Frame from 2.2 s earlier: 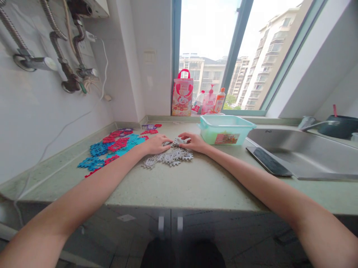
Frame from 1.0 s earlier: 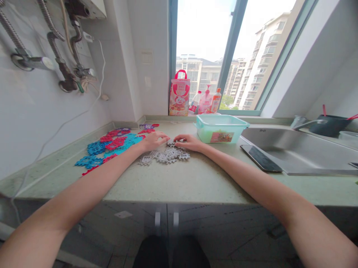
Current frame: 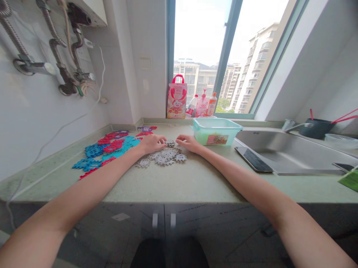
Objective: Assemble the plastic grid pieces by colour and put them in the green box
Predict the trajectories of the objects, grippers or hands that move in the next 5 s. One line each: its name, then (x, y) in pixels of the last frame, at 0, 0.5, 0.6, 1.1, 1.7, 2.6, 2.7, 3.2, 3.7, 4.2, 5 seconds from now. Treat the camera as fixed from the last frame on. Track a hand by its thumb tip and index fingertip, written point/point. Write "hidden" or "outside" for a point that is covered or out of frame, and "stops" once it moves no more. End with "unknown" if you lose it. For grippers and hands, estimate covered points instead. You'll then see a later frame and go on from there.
stack of grey grid pieces: (171, 144) (171, 146) (171, 146) (177, 143) (174, 144) (178, 146) (177, 146) (180, 139) (205, 121) hidden hidden
left hand: (166, 145)/(165, 143) (170, 156)/(169, 151) (170, 158)/(168, 151) (169, 148)/(166, 147) (167, 146)/(170, 145) (162, 142)/(162, 143) (162, 142)/(163, 143) (163, 142)/(163, 143) (163, 143)/(163, 144) stops
right hand: (175, 142)/(175, 143) (180, 154)/(177, 153) (181, 154)/(179, 153) (183, 147)/(179, 142) (176, 145)/(173, 141) (176, 151)/(175, 147) (175, 151)/(175, 146) (178, 144)/(176, 139) (203, 123)/(205, 120) (203, 124)/(206, 125) (176, 151)/(172, 147)

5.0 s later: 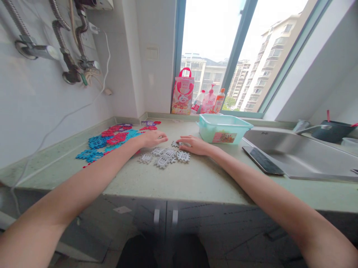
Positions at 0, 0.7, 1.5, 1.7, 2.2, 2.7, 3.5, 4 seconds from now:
second stack of grey grid pieces: (177, 144) (178, 148) (181, 146) (185, 144) (184, 140) (185, 136) (180, 139) (177, 144)
grey grid piece: hidden (158, 150) (158, 145) (158, 145) (159, 146) (162, 146) (167, 146) hidden
left hand: (168, 140)/(167, 140) (164, 141)/(162, 142) (165, 141)/(162, 142) (165, 140)/(162, 141) (166, 142)/(165, 142) (168, 147)/(174, 145) (161, 148)/(161, 145) (161, 147)/(165, 146)
right hand: (180, 147)/(176, 142) (176, 153)/(167, 149) (180, 151)/(175, 147) (184, 148)/(180, 144) (184, 145)/(180, 140) (183, 140)/(180, 136) (179, 143)/(178, 138) (175, 148)/(174, 142)

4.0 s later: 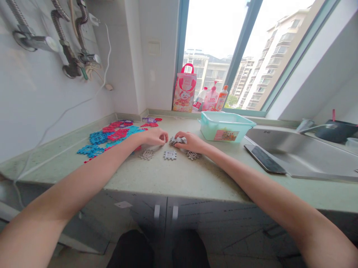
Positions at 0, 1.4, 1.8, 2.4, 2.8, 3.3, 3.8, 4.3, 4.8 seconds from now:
second stack of grey grid pieces: (178, 141) (170, 145) (215, 108) (221, 116) (219, 117) hidden hidden hidden hidden
grey grid piece: (147, 154) (147, 154) (147, 154) (147, 154) (147, 154) (147, 154) (147, 154) (150, 152) (179, 141)
left hand: (162, 144)/(166, 143) (159, 141)/(160, 140) stops
right hand: (176, 145)/(175, 139) (174, 151)/(170, 142) (212, 114)/(215, 107) (219, 119)/(221, 116) (219, 119)/(220, 118) (205, 118)/(201, 112) (159, 165)/(158, 159) (160, 163)/(156, 156) (176, 146)/(176, 140)

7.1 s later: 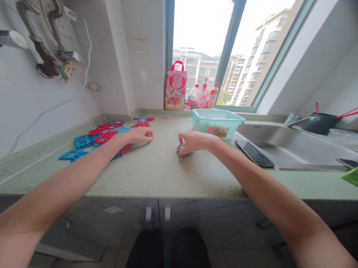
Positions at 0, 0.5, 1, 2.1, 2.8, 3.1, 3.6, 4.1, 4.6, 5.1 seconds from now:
small bunch of grey grid pieces: (182, 148) (180, 148) (184, 145) (179, 140) (178, 139) (173, 135) (172, 138) (194, 114) (210, 114) hidden
right hand: (181, 154)/(180, 144) (179, 154)/(179, 144) (183, 145)/(184, 140) (180, 139)/(180, 134) (178, 144)/(177, 139) (171, 138)/(171, 134) (170, 142)/(169, 138) (192, 117)/(189, 112) (206, 115)/(208, 114) (204, 113)/(205, 110)

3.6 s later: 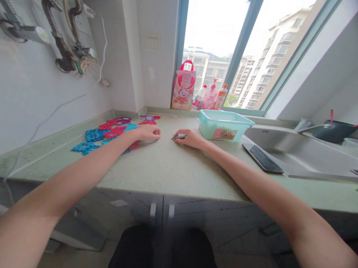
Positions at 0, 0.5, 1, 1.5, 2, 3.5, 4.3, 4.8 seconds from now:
small bunch of grey grid pieces: (180, 137) (204, 115) (218, 115) hidden hidden hidden hidden hidden
turquoise grid pieces: hidden hidden hidden hidden hidden (153, 135) (173, 140) (177, 137)
left hand: (158, 138)/(157, 138) (158, 139)/(157, 138) (158, 138)/(157, 138) (158, 138)/(157, 138) (157, 139)/(157, 139) (153, 135)/(145, 131) (149, 127)/(151, 125) unknown
right hand: (176, 141)/(175, 137) (200, 118)/(197, 112) (214, 116)/(216, 116) (212, 115)/(213, 111) (182, 142)/(177, 141) (187, 141)/(182, 142) (178, 146)/(174, 142) (181, 144)/(178, 139)

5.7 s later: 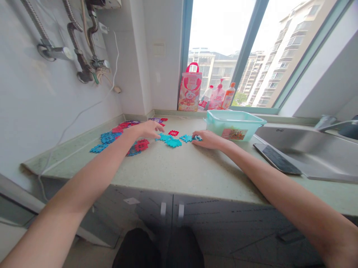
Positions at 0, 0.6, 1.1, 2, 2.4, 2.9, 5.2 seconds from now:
turquoise grid pieces: (190, 138) (192, 134) (186, 132) (188, 143) (190, 144) (189, 143) (179, 139)
bunch of turquoise grid frames: (170, 141) (184, 146) (191, 147) (193, 153) (192, 154) (200, 156) (169, 157)
left hand: (159, 138)/(163, 135) (171, 144)/(173, 140) (175, 147)/(176, 139) (173, 148)/(178, 139) (183, 148)/(185, 146) (184, 147)/(186, 145) (135, 139)/(131, 132)
right hand: (192, 141)/(192, 139) (195, 137)/(195, 133) (189, 136)/(188, 131) (191, 138)/(191, 139) (197, 148)/(197, 146) (203, 149)/(204, 149) (171, 164)/(165, 160)

